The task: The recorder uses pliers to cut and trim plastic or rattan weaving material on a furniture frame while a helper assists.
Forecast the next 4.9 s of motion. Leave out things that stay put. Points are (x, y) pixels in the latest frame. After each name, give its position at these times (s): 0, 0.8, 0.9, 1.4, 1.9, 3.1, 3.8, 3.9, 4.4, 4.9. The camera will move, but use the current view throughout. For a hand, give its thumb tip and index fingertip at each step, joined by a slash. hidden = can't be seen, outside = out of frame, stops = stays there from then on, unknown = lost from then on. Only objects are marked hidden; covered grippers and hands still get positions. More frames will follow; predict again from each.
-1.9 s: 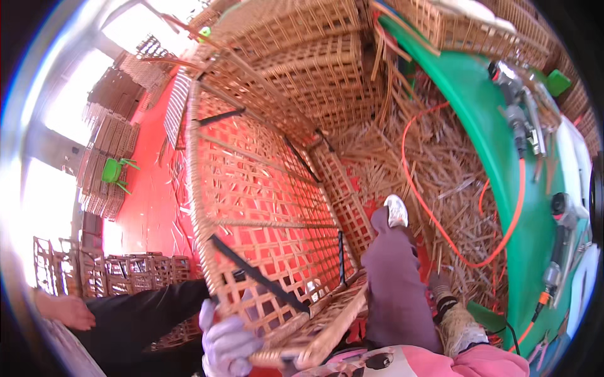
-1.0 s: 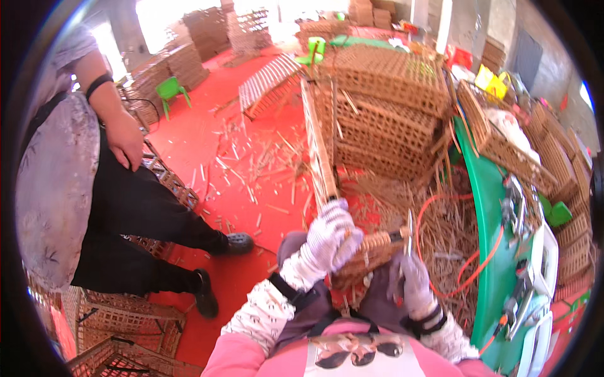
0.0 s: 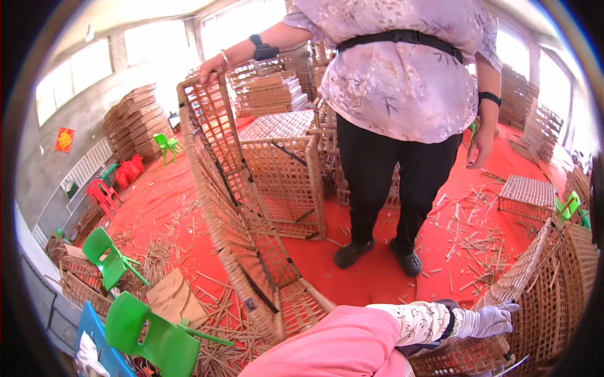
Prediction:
woven rattan frame with black braces: (510, 287) (506, 292) (511, 285) (528, 281) (531, 280) (520, 281) stops
metal scissors with red cord: (512, 368) outside (492, 376) outside outside hidden hidden hidden hidden hidden
left hand: (503, 326)/(510, 323) (501, 327)/(503, 333) (501, 328)/(501, 333) (499, 328)/(502, 333) (496, 330)/(497, 337) (492, 342)/(496, 345) (493, 347)/(495, 353) (493, 347)/(495, 353) (497, 346)/(498, 353) (499, 342)/(499, 348)
right hand: (492, 371)/(499, 363) outside/(484, 370) (477, 376)/(480, 371) outside outside outside outside outside outside outside

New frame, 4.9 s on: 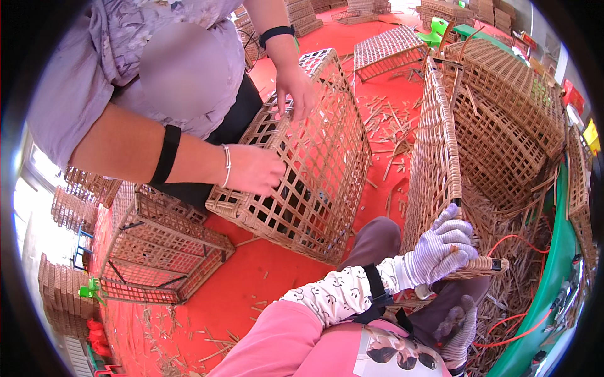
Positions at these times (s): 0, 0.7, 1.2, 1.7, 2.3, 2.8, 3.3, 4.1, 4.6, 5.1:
woven rattan frame with black braces: (436, 165) (440, 161) (443, 167) (475, 208) (479, 243) (478, 245) (475, 266) (479, 269) (456, 181) (445, 164)
metal scissors with red cord: hidden (477, 301) (477, 306) (465, 307) (428, 296) (426, 274) (420, 293) hidden hidden hidden
left hand: (465, 256)/(472, 257) (463, 254)/(469, 254) (459, 260)/(467, 259) (461, 254)/(466, 254) (463, 253)/(468, 253) (470, 252)/(474, 253) (472, 255)/(474, 256) (493, 252)/(495, 253) (467, 284)/(470, 284) (457, 271)/(469, 263)
right hand: (475, 306)/(465, 298) (472, 307)/(463, 296) (462, 318)/(460, 305) (454, 318)/(447, 308) (425, 306)/(428, 298) (436, 300)/(436, 289) (418, 301)/(420, 301) (400, 293)/(397, 295) (402, 308)/(405, 296) (407, 303)/(408, 293)

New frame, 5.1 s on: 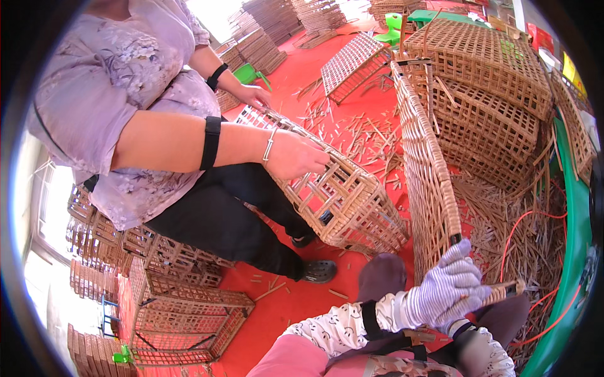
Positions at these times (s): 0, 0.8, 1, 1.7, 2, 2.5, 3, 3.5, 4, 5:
woven rattan frame with black braces: (429, 179) (419, 180) (419, 184) (414, 186) (417, 185) (412, 179) (418, 189) (404, 196) (398, 189) (414, 185)
metal scissors with red cord: hidden hidden hidden hidden hidden hidden hidden (478, 320) (467, 339) hidden
left hand: (467, 293)/(479, 280) (300, 170)/(319, 159) (299, 171)/(320, 160) (439, 324)/(456, 310) (424, 326)/(442, 315) (415, 311)/(431, 298) (362, 235)/(369, 220) (444, 318)/(457, 308) (430, 317)/(446, 308) (402, 263)/(415, 246)
right hand: (435, 318)/(435, 307) (436, 344)/(430, 339) (428, 376)/(421, 369) (447, 337)/(440, 332) (447, 333)/(442, 329) (446, 326)/(442, 323) (453, 336)/(449, 332) (469, 322)/(465, 317) (479, 313)/(476, 306) (481, 287)/(478, 282)

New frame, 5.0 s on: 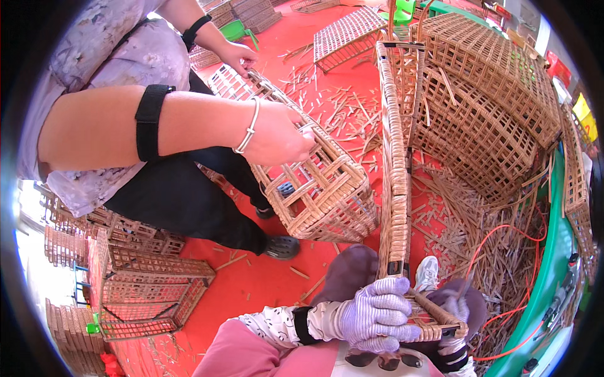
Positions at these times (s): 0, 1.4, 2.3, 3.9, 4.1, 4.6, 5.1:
metal scissors with red cord: hidden (355, 156) (354, 161) (506, 233) (489, 265) (475, 290) (461, 324)
woven rattan lattice panel: (307, 170) (316, 148) (311, 147) (364, 171) stops
left hand: (371, 273)/(387, 255) (345, 198)/(326, 181) (345, 201)/(325, 188) (354, 200)/(350, 165) (352, 199)/(347, 159) (343, 217)/(342, 188) (285, 280)/(273, 256)
right hand: (447, 297)/(444, 290) (356, 194)/(354, 181) (346, 193)/(350, 180) (504, 229)/(498, 232) (488, 259)/(481, 263) (473, 289)/(466, 291) (460, 320)/(455, 322)

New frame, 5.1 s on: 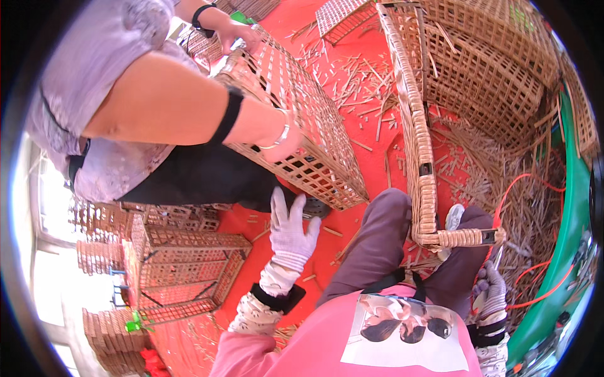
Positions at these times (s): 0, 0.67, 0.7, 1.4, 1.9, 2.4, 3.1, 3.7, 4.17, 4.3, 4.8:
metal scissors with red cord: (493, 266) (490, 269) (489, 269) (494, 277) (496, 274) (495, 273) (495, 275) (494, 275) (499, 274) (499, 267) (489, 230)
left hand: (316, 222)/(303, 198) (327, 249)/(321, 229) (327, 248)/(321, 229) (349, 250)/(345, 231) (352, 248)/(350, 232) (354, 248)/(352, 232) (359, 247)/(357, 230) (410, 256)/(399, 204) (420, 253)/(399, 199) (421, 250)/(400, 198) (430, 242)/(407, 191)
right hand: (491, 262)/(486, 265) (487, 267)/(482, 268) (487, 267)/(482, 267) (491, 275)/(487, 274) (493, 273)/(489, 273) (493, 273)/(488, 274) (494, 273)/(488, 275) (492, 273)/(488, 274) (493, 274)/(490, 271) (490, 269)/(489, 262) (478, 234)/(473, 229)

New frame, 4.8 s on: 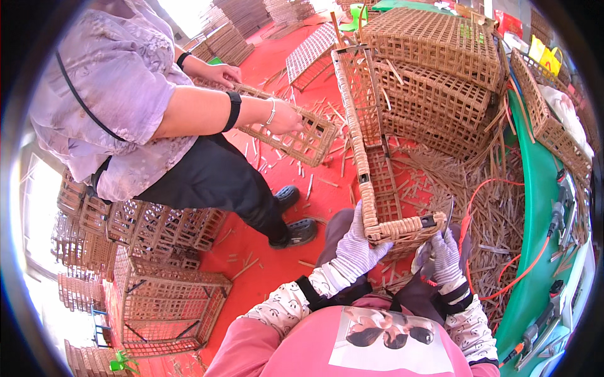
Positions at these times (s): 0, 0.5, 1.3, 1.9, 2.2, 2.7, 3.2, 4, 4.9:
woven rattan frame with black braces: (370, 151) (371, 164) (373, 176) (364, 182) (364, 182) (360, 176) (355, 171) (357, 180) (349, 179)
metal scissors with red cord: (445, 226) (446, 250) (439, 232) (433, 219) (373, 175) (370, 182) (382, 186) (384, 188) (378, 182)
woven rattan lattice panel: (283, 127) (283, 127) (273, 123) (279, 124) (279, 125) (275, 129) (262, 117) (275, 122) (287, 125)
left hand: (388, 244)/(359, 203) (382, 271)/(356, 226) (343, 138)/(332, 124) (328, 162)/(312, 151) (321, 178)/(313, 162) (309, 177)/(302, 162) (300, 157)/(292, 152) (282, 147)/(278, 129) (286, 123)/(289, 116)
right hand: (435, 232)/(430, 229) (430, 260)/(428, 253) (436, 268)/(425, 274) (425, 227)/(419, 236) (369, 180)/(374, 186) (363, 189)/(367, 195) (375, 192)/(374, 199) (379, 191)/(378, 198) (373, 188)/(372, 196)

